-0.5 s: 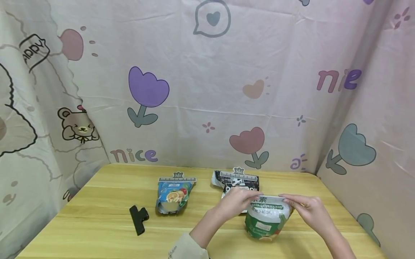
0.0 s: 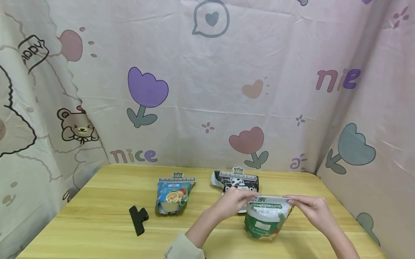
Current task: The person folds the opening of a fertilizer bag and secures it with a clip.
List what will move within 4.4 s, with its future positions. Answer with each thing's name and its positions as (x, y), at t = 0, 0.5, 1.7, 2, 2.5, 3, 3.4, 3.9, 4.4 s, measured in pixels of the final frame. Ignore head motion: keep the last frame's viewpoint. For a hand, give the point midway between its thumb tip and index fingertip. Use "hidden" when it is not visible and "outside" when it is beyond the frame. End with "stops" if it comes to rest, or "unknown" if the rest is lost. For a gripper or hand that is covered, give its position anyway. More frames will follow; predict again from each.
left hand: (255, 199) (264, 200) (258, 203) (258, 205) (257, 204) (218, 194) (166, 202) (139, 223) (138, 215)
right hand: (286, 203) (269, 202) (278, 206) stops

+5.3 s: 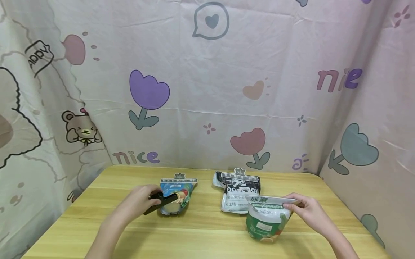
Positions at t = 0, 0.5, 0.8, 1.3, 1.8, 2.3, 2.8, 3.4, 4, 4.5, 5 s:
black bag clip: (160, 201) (190, 189) (210, 188) (236, 183) (256, 177) (265, 182) (265, 184) (274, 193) (276, 198) (283, 199) (273, 197)
left hand: (156, 200) (184, 189) (204, 187) (231, 181) (250, 177) (258, 181) (259, 183) (270, 198) (273, 202) (273, 200) (270, 199)
right hand: (281, 206) (280, 205) (280, 205) (280, 205) (281, 206) (280, 206) (280, 206) (284, 204) (287, 197) stops

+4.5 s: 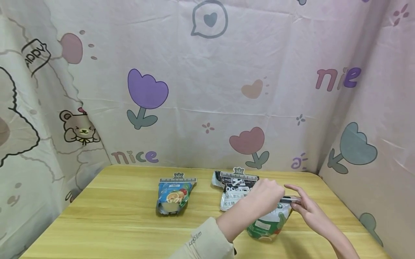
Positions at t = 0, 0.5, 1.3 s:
black bag clip: (281, 199) (272, 197) hidden

